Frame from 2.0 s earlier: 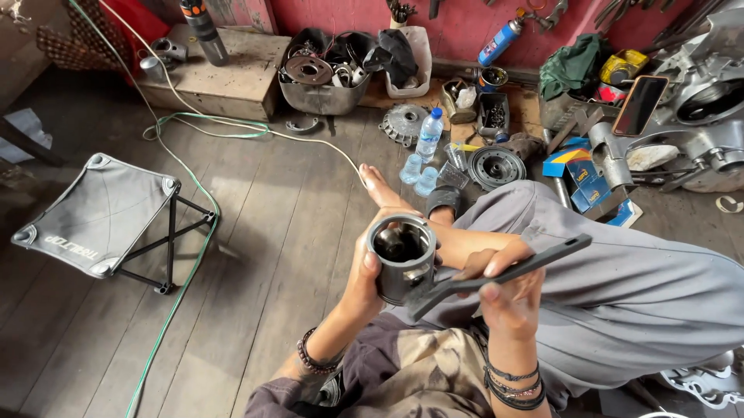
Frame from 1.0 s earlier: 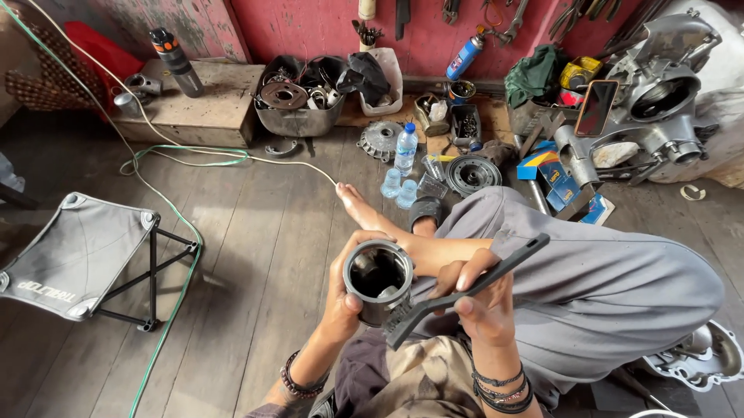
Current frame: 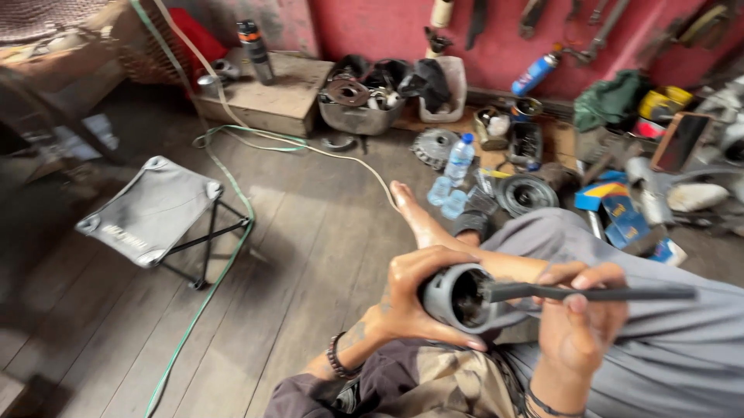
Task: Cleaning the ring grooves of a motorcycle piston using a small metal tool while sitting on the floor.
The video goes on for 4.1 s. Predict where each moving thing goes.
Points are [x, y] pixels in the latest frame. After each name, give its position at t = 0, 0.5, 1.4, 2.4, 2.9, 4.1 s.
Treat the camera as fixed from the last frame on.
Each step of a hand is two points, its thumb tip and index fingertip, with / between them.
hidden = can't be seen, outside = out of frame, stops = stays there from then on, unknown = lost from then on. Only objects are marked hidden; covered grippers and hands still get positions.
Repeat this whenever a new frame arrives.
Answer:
metal piston: [459, 297] [450, 288] [455, 291] [458, 293] [472, 313] [461, 296]
dark gray wire brush: [584, 294] [539, 337] [543, 355] [556, 372] [577, 355] [577, 362]
left hand: [483, 342]/[472, 264] [472, 303]/[462, 254] [481, 306]/[470, 258] [476, 304]/[472, 265] [478, 309]/[494, 289] [474, 311]/[475, 271]
right hand: [572, 299]/[582, 282] [530, 330]/[556, 331] [501, 317]/[503, 315] [494, 319]/[496, 315] [513, 330]/[507, 330] [513, 331]/[521, 324]

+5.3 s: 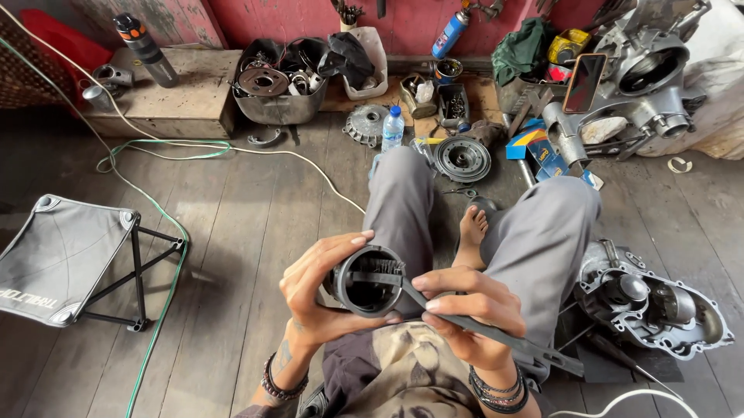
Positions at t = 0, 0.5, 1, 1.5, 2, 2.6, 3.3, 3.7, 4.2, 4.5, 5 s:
metal piston: [367, 280] [364, 281] [363, 281] [364, 278] [371, 294] [383, 287] [382, 285] [380, 293] [386, 293] [390, 296] [391, 289]
dark gray wire brush: [467, 322] [467, 320] [468, 320] [468, 318] [482, 312] [489, 284] [517, 284] [502, 260] [502, 276] [494, 275] [506, 328]
left hand: [403, 310]/[364, 241] [397, 317]/[365, 239] [399, 324]/[364, 238] [395, 320]/[361, 234] [401, 339]/[375, 257] [412, 330]/[388, 251] [413, 312]/[384, 252] [411, 336]/[383, 253] [416, 335]/[391, 253] [420, 336]/[400, 259] [421, 323]/[397, 251]
right hand: [421, 312]/[433, 307] [421, 314]/[433, 305] [421, 311]/[432, 305] [423, 309]/[434, 303] [444, 315]/[443, 299] [462, 289]/[455, 282] [499, 291]/[492, 286] [502, 264]/[493, 259] [507, 281]/[494, 276] [487, 282]/[476, 278] [449, 308]/[452, 301]

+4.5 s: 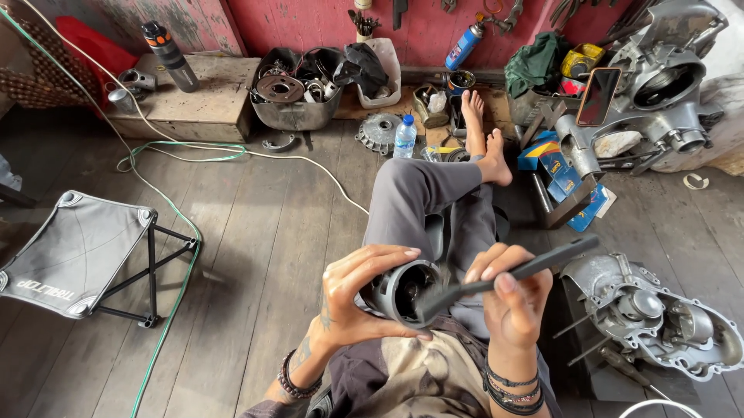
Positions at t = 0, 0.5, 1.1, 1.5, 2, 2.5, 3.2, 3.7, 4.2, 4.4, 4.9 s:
dark gray wire brush: [507, 276] [518, 327] [485, 328] [508, 331] [521, 345] [515, 343] [490, 320] [489, 321] [515, 354] [513, 356] [516, 307]
left hand: [433, 333]/[415, 256] [434, 320]/[413, 248] [433, 319]/[416, 250] [436, 319]/[415, 247] [437, 323]/[418, 249] [434, 317]/[411, 245] [432, 314]/[410, 244] [435, 319]/[422, 251] [414, 335]/[429, 259] [391, 331]/[427, 277] [405, 325]/[428, 282]
right hand: [500, 282]/[489, 278] [462, 306]/[465, 299] [428, 305]/[434, 299] [441, 301]/[450, 297] [462, 311]/[465, 308] [453, 309]/[457, 308] [422, 294]/[424, 292] [425, 294]/[427, 294] [460, 330]/[465, 322] [458, 339]/[464, 328] [459, 304]/[467, 302]

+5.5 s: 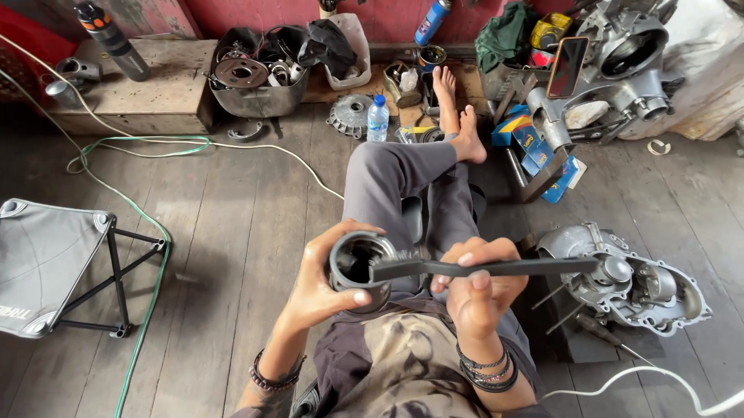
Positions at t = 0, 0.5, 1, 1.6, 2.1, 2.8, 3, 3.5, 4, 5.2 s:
metal piston: [360, 269] [329, 256] [331, 257] [334, 260] [339, 261] [337, 264] [335, 269] [341, 275] [335, 272] [311, 217]
dark gray wire brush: [482, 268] [431, 261] [412, 293] [438, 269] [425, 292] [430, 287] [450, 265] [433, 297] [427, 293] [411, 267]
left hand: [371, 304]/[379, 229] [282, 238]/[343, 209] [281, 236]/[338, 207] [292, 241]/[343, 208] [302, 252]/[349, 211] [311, 253]/[351, 210] [314, 256]/[352, 212] [317, 262]/[361, 215] [311, 260]/[353, 213] [282, 211]/[312, 201]
right hand: [481, 274]/[463, 268] [431, 262]/[414, 264] [432, 262]/[416, 266] [437, 272]/[421, 277] [427, 290]/[414, 292] [429, 287]/[419, 287] [446, 270]/[437, 269] [428, 299]/[421, 295] [421, 291]/[416, 286] [420, 285]/[410, 280]

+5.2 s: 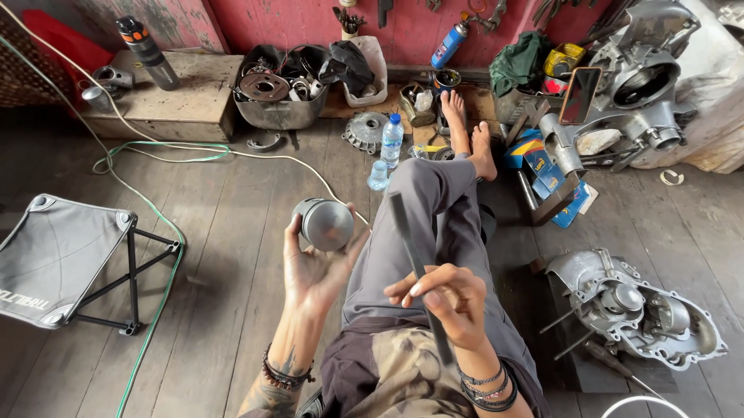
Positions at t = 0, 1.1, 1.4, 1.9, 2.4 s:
metal piston: [323, 224] [339, 219] [344, 221] [344, 221] [337, 217]
dark gray wire brush: [421, 276] [478, 326] [457, 344] [414, 284] [451, 319]
left hand: [296, 216]/[325, 208] [309, 216]/[350, 211] [317, 218]/[352, 214] [315, 217]/[353, 211] [310, 215]/[347, 208]
right hand: [430, 295]/[420, 290] [451, 313]/[472, 303] [430, 328]/[447, 318] [397, 278]/[395, 271] [432, 328]/[408, 296]

